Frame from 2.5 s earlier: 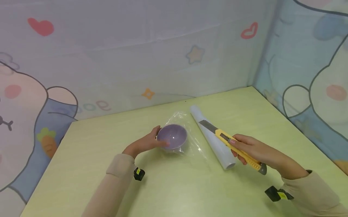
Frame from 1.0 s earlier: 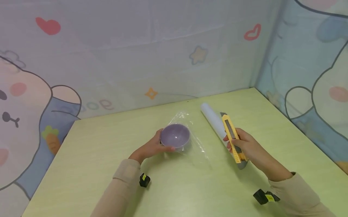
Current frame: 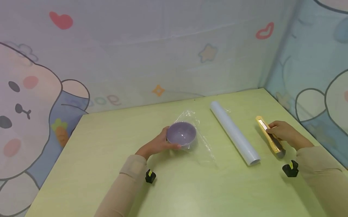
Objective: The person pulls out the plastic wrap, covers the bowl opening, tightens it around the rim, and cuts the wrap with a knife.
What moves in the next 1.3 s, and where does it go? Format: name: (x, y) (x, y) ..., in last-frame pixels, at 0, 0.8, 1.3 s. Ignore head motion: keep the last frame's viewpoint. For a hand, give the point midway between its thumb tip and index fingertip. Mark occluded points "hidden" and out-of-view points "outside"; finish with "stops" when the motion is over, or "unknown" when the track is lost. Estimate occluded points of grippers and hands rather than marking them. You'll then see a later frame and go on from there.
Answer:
yellow utility knife: (270, 137) (264, 141) (264, 141)
right hand: (259, 127) (253, 127) (196, 107)

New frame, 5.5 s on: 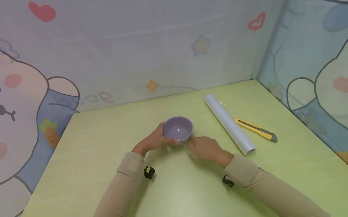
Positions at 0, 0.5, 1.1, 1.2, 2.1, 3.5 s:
right hand: (188, 141) (190, 141) (192, 139) (191, 139) (191, 134) (189, 137)

